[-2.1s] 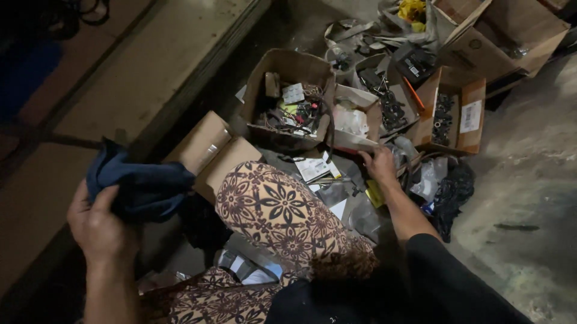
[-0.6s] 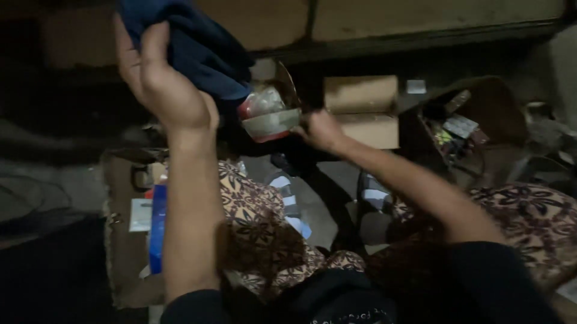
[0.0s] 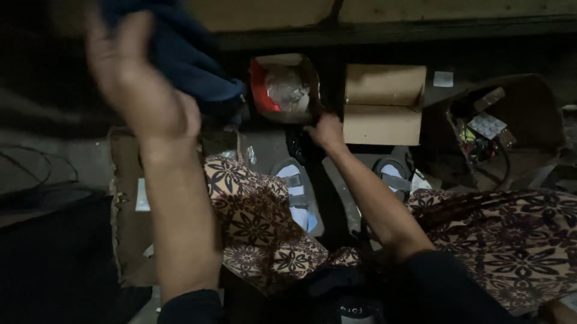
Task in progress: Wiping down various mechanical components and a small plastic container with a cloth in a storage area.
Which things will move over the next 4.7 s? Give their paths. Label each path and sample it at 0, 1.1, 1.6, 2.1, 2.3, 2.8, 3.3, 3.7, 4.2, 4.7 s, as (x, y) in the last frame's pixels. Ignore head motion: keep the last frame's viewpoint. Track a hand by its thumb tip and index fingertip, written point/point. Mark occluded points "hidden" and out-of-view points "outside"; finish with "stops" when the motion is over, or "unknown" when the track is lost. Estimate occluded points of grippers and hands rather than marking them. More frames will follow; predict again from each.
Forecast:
blue cloth: (185, 59) hidden hidden (531, 91) (504, 65) (439, 51) (437, 58) (438, 55) (413, 82) (390, 116)
small red-sided cardboard box with plastic bags: (285, 88) (331, 114) stops
small translucent lidded plastic container: hidden (221, 84) (225, 88) (225, 58) (256, 60) (375, 75) (377, 92) (355, 88) (354, 96) (325, 83)
left hand: (142, 28)/outside (214, 66)/(195, 60) (235, 79)/(217, 72) (216, 65)/(203, 41) (235, 68)/(249, 56) (350, 75)/(341, 36) (355, 112)/(368, 63) (304, 79)/(360, 47) (316, 81)/(335, 49) (279, 64)/(321, 48)

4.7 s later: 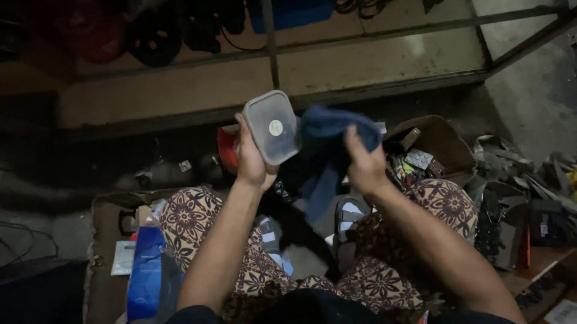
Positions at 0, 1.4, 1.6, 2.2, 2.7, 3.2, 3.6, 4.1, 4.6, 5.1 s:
blue cloth: (329, 148) (296, 161) (324, 132) (305, 161) (337, 143) (368, 140) (331, 131) (319, 127) (310, 151) (323, 151)
small translucent lidded plastic container: (272, 128) (264, 122) (279, 134) (252, 118) (307, 171) (310, 156) (311, 165) (295, 155) (277, 141) (302, 172)
left hand: (236, 117)/(269, 103) (226, 118)/(256, 99) (236, 128)/(269, 108) (223, 120)/(247, 94) (326, 177)/(322, 131) (295, 167)/(308, 131) (304, 158)/(308, 131) (273, 129)/(296, 124) (250, 125)/(278, 113) (283, 150)/(301, 130)
right hand: (338, 136)/(327, 132) (293, 187)/(285, 168) (321, 142)/(312, 130) (312, 159)/(306, 149) (315, 163)/(317, 145) (410, 95)/(384, 92) (322, 129)/(320, 123) (324, 140)/(324, 119) (297, 185)/(302, 150) (328, 173)/(323, 135)

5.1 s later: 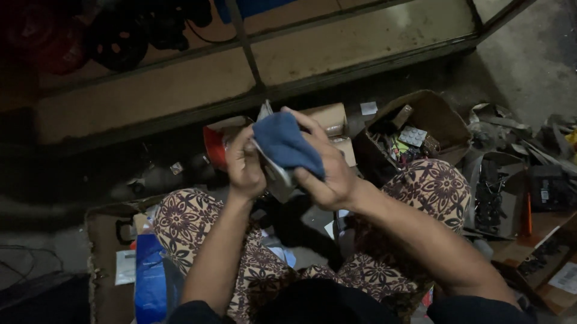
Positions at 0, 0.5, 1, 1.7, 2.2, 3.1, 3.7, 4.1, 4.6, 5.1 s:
blue cloth: (287, 144) (299, 126) (295, 125) (308, 114) (291, 136) (291, 122) (280, 120) (334, 104) (264, 132) (277, 134)
small translucent lidded plastic container: (274, 168) (286, 156) (286, 165) (271, 146) (241, 132) (241, 125) (271, 142) (270, 140) (248, 133) (257, 135)
left hand: (251, 148)/(269, 124) (272, 136)/(276, 122) (282, 144)/(283, 115) (248, 132)/(254, 102) (201, 125)/(219, 99) (201, 123)/(229, 99) (260, 131)/(266, 115) (236, 125)/(258, 108) (236, 124)/(249, 110) (231, 128)/(259, 113)
right hand: (295, 166)/(285, 128) (293, 133)/(285, 118) (295, 142)/(289, 125) (297, 119)/(291, 113) (279, 154)/(274, 125) (281, 151)/(277, 129) (282, 123)/(288, 88) (376, 77)/(341, 67) (279, 157)/(271, 142) (293, 159)/(291, 147)

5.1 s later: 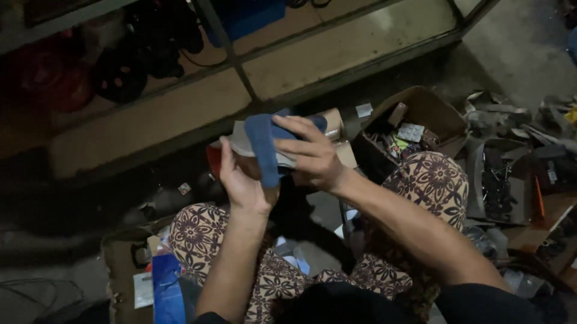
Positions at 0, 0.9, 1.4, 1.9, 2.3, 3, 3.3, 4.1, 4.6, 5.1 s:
blue cloth: (266, 142) (311, 102) (323, 117) (280, 139) (287, 123) (282, 134) (277, 134) (315, 125) (275, 138) (285, 155)
small translucent lidded plastic container: (248, 144) (292, 149) (272, 141) (252, 139) (270, 146) (285, 169) (280, 162) (266, 139) (253, 129) (251, 132)
left hand: (223, 140)/(249, 123) (273, 154)/(281, 133) (242, 138)/(250, 111) (242, 146)/(226, 119) (263, 143)/(261, 119) (272, 141)/(285, 125) (268, 141)/(288, 137) (235, 126)/(267, 121) (238, 135)/(247, 119) (224, 130)/(232, 115)
right hand: (284, 164)/(280, 153) (304, 113)/(308, 104) (341, 83)/(323, 82) (281, 157)/(276, 143) (292, 143)/(285, 125) (292, 145)/(286, 129) (282, 159)/(275, 147) (327, 107)/(316, 96) (270, 186)/(262, 149) (285, 150)/(284, 138)

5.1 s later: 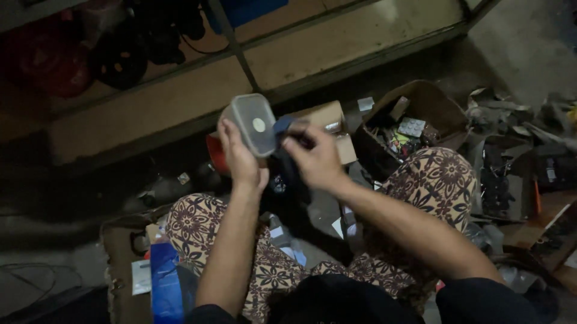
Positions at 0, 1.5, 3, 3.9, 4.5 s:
blue cloth: (287, 148) (243, 136) (276, 130) (293, 115) (299, 122)
small translucent lidded plastic container: (252, 125) (220, 118) (241, 123) (276, 144) (276, 143)
left hand: (225, 121)/(233, 106) (202, 129)/(216, 117) (212, 119)/(222, 108) (291, 149)/(262, 116) (259, 141)/(270, 106)
right hand: (286, 144)/(285, 131) (247, 175)/(232, 149) (272, 139)/(265, 128) (307, 111)/(288, 103) (319, 120)/(294, 106)

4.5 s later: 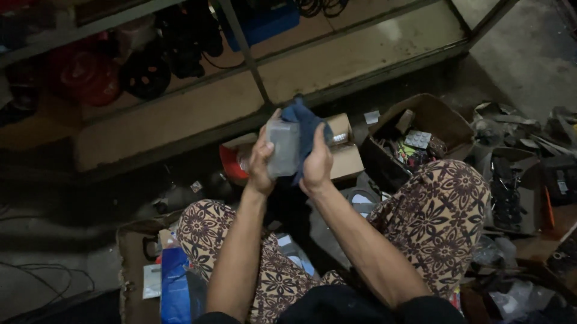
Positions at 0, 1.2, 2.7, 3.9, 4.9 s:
blue cloth: (305, 128) (312, 149) (312, 111) (312, 126) (294, 142)
small translucent lidded plastic container: (282, 148) (259, 132) (292, 138) (265, 122) (254, 127)
left hand: (267, 144)/(277, 113) (246, 136)/(238, 108) (311, 170)/(278, 115) (283, 147)/(248, 105) (240, 134)/(273, 116)
right hand: (323, 125)/(299, 113) (347, 124)/(314, 115) (305, 106)/(299, 108) (314, 128)/(313, 115) (280, 155)/(279, 141)

